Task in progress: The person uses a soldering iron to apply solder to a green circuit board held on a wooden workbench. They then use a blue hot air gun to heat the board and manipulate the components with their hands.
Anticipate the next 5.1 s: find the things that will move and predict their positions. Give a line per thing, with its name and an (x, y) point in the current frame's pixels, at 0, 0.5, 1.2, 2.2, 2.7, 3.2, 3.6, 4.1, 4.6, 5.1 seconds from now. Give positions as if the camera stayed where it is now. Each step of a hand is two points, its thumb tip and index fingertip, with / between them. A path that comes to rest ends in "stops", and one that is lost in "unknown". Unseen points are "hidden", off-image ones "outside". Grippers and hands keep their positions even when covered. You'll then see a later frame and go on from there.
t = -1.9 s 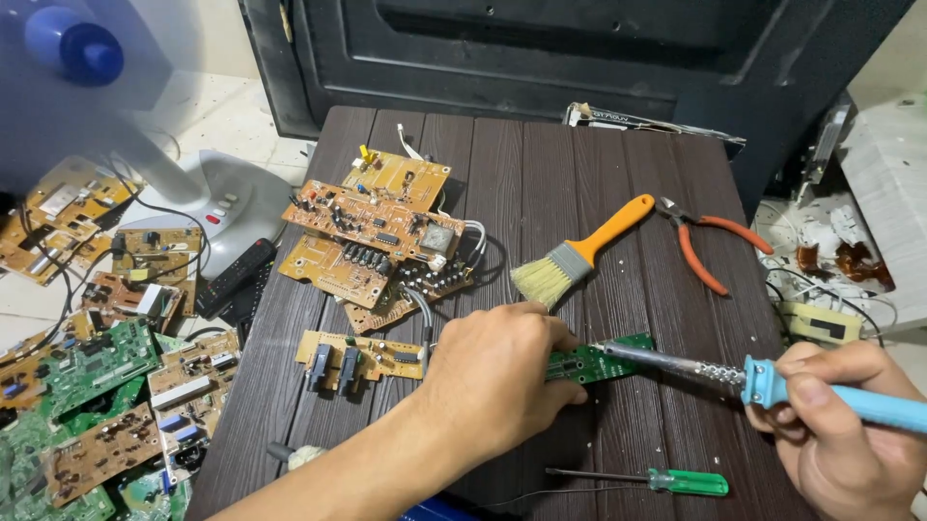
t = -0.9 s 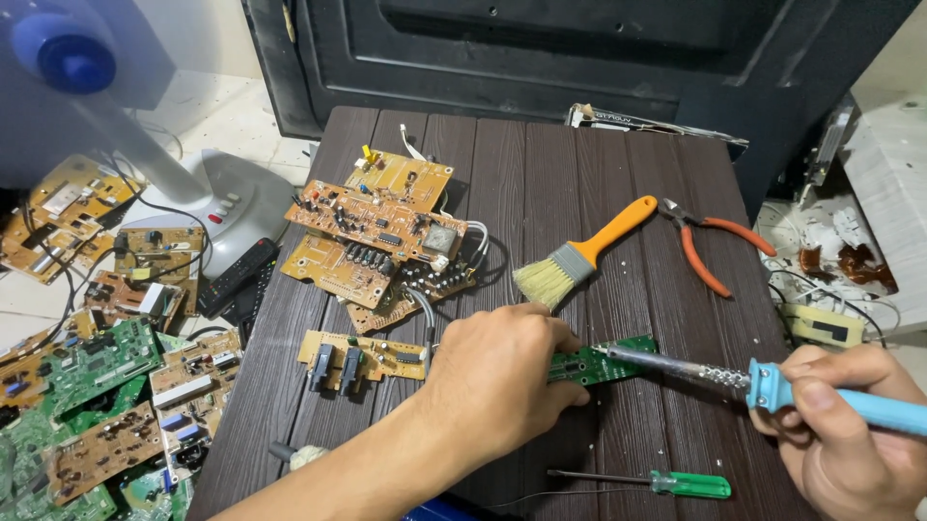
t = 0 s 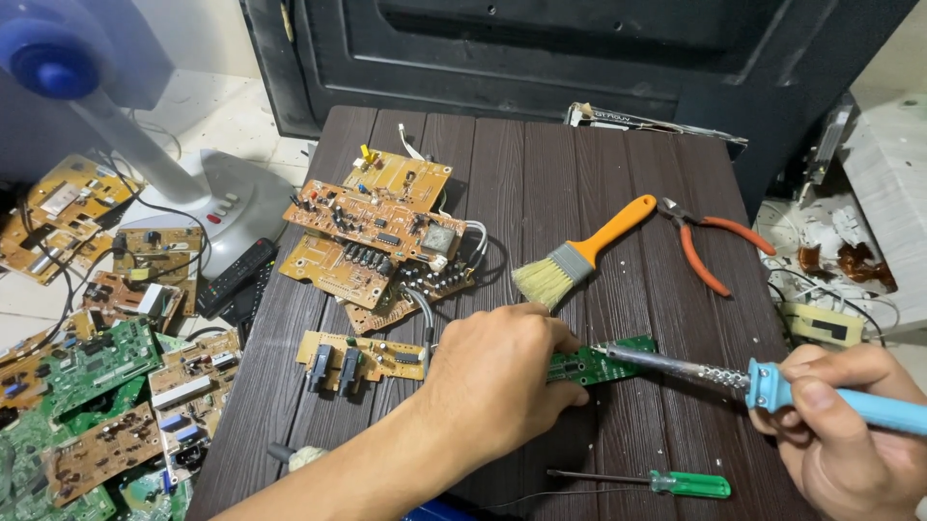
blue-handled soldering iron: (772, 386) (773, 387) (781, 390) (781, 390) (783, 391) (782, 390) (783, 391) (788, 419) (781, 438) (787, 435)
right hand: (807, 383)/(809, 388) (808, 388)/(812, 391) (820, 388)/(813, 389) (821, 389)/(814, 391) (823, 392)/(815, 391) (821, 387)/(815, 391) (823, 389)/(816, 391) (830, 424)/(831, 418) (811, 450)/(816, 454) (825, 456)/(833, 450)

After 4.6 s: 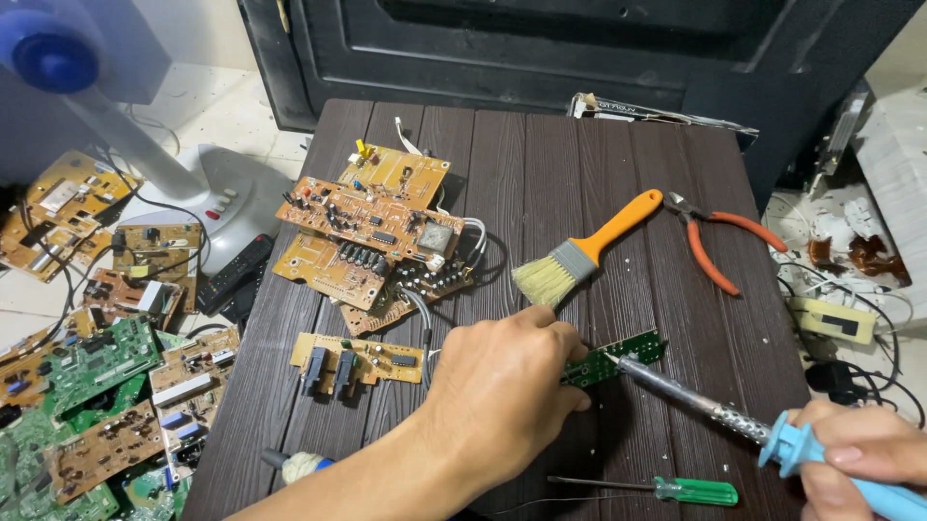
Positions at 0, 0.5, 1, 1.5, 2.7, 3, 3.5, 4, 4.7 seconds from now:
right hand: (823, 457)/(829, 462) (838, 464)/(847, 458) (829, 457)/(839, 454) (826, 457)/(840, 447) (832, 462)/(843, 456) (832, 457)/(841, 453) (833, 459)/(848, 455) (833, 454)/(843, 450) (839, 468)/(844, 454)

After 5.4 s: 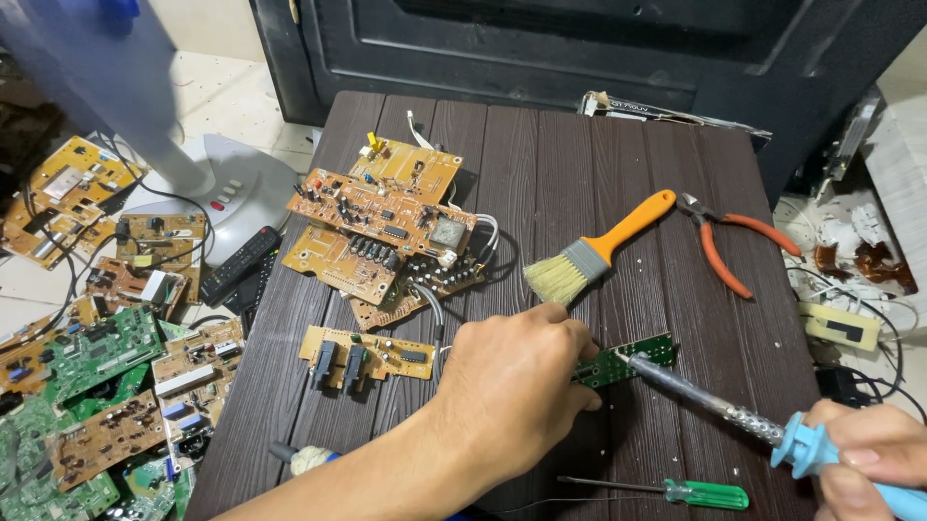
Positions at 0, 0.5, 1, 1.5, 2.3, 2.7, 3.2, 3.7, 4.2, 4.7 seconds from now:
blue-handled soldering iron: (804, 444) (806, 443) (808, 444) (806, 443) (816, 439) (863, 406) (750, 362) stops
narrow green circuit board: (592, 370) (592, 370) (593, 370) (593, 369) (594, 368) (599, 386) (595, 400) (601, 408) (606, 417) (607, 422)
green-handled screwdriver: (655, 488) (655, 488) (655, 488) (655, 488) (655, 488) (655, 488) (655, 488) (659, 489) (705, 437) (670, 425)
left hand: (592, 403)/(582, 361) (593, 403)/(581, 360) (593, 403)/(581, 358) (594, 402)/(581, 362) (594, 400)/(581, 360) (604, 418)/(597, 373) (601, 442)/(589, 370) (602, 451)/(585, 388) (602, 460)/(585, 401) (607, 461)/(592, 398)
right hand: (843, 472)/(850, 459) (850, 471)/(848, 461) (852, 472)/(857, 459) (847, 464)/(859, 453) (871, 471)/(877, 466) (874, 463)/(863, 416) (855, 426)/(776, 395) (700, 517)/(678, 464) (771, 444)/(719, 430) (737, 439)/(678, 400)

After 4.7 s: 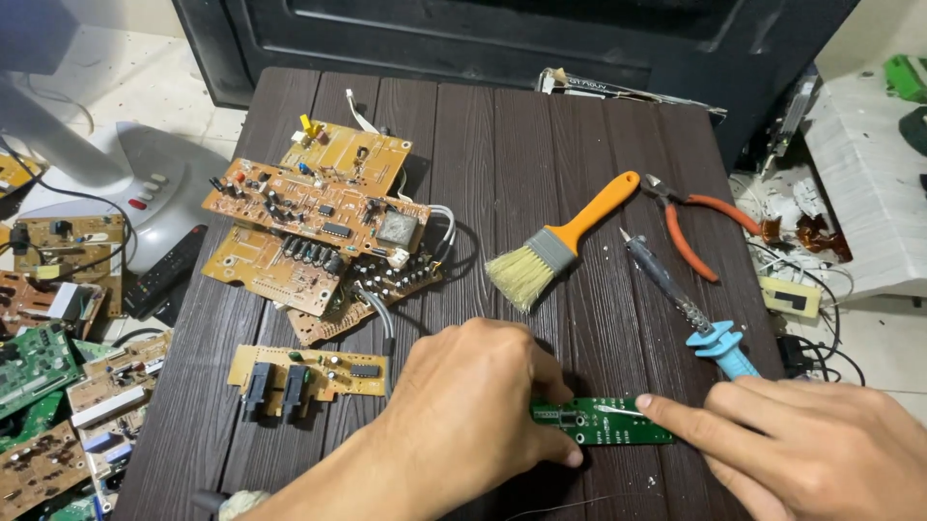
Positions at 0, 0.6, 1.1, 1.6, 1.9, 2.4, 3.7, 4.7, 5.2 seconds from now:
right hand: (704, 427)/(645, 391) (722, 433)/(632, 388) (721, 441)/(638, 391) (708, 447)/(633, 385) (696, 430)/(630, 385) (713, 423)/(629, 384) (733, 418)/(639, 388) (721, 427)/(635, 398) (734, 418)/(634, 395)

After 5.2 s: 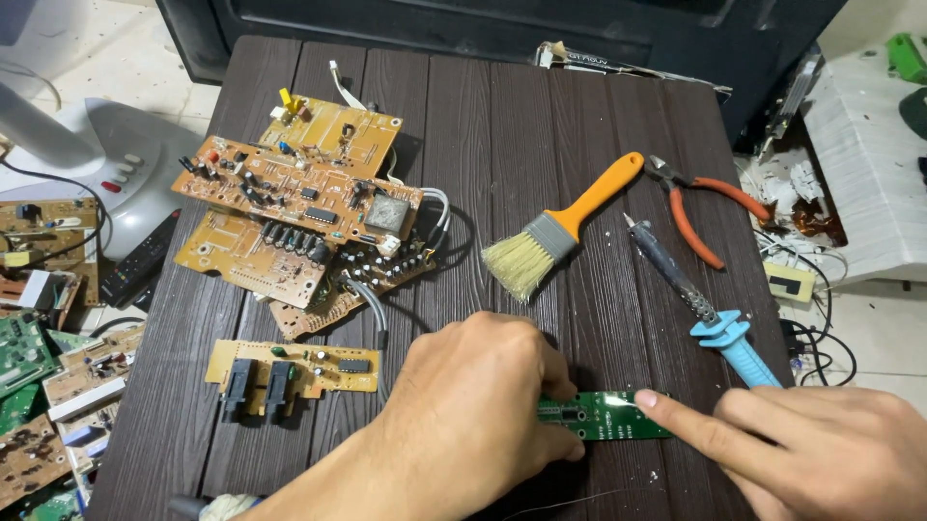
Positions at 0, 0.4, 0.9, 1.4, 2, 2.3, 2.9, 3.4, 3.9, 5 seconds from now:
narrow green circuit board: (578, 415) (581, 415) (572, 411) (579, 423) (598, 467) (600, 440) (605, 409) (612, 414) (607, 412) (604, 422)
green-handled screwdriver: (633, 405) (633, 404) (619, 397) (649, 393) (709, 487) (732, 500) (667, 469) (641, 442) (628, 436) (697, 456)
left hand: (572, 455)/(558, 397) (575, 455)/(559, 400) (574, 456)/(553, 401) (566, 459)/(565, 393) (567, 439)/(586, 441) (611, 400)/(554, 390) outside/(611, 379) (567, 505)/(626, 379) (563, 506)/(624, 383) (567, 516)/(628, 385)
right hand: (743, 412)/(640, 389) (742, 418)/(641, 387) (679, 434)/(619, 386) (730, 417)/(666, 380) (649, 513)/(628, 472) (641, 493)/(634, 509) (679, 469)/(673, 461) (673, 439)/(646, 420) (655, 429)/(657, 432) (701, 438)/(685, 423)

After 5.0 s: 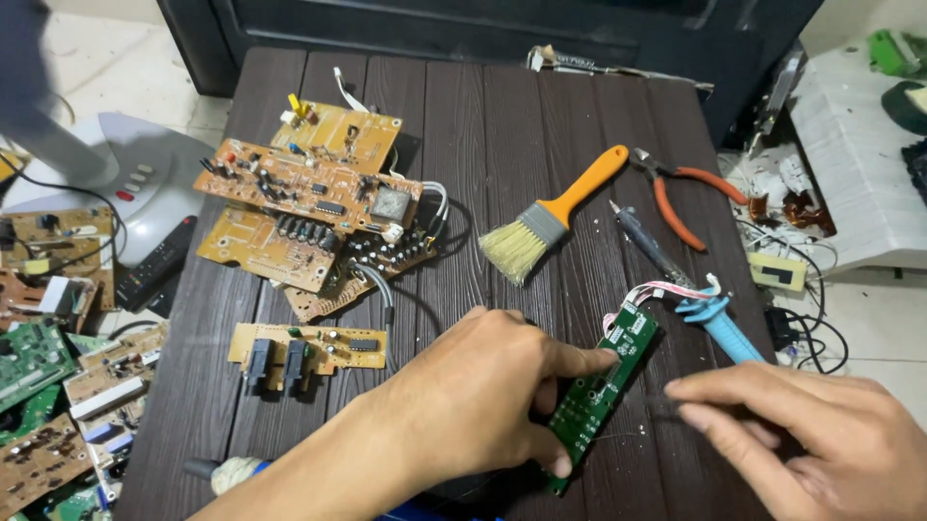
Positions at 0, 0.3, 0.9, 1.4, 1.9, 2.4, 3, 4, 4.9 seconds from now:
green-handled screwdriver: (681, 418) (642, 441) (634, 427) (667, 439) (651, 452) (701, 450) (637, 446) (669, 469) (673, 467)
right hand: (684, 401)/(670, 389) (694, 465)/(623, 422) (691, 444)/(618, 406) (709, 475)/(637, 430) (688, 474)/(630, 438) (683, 457)/(655, 417) (702, 467)/(637, 436) (661, 479)/(627, 447) (655, 480)/(627, 445)

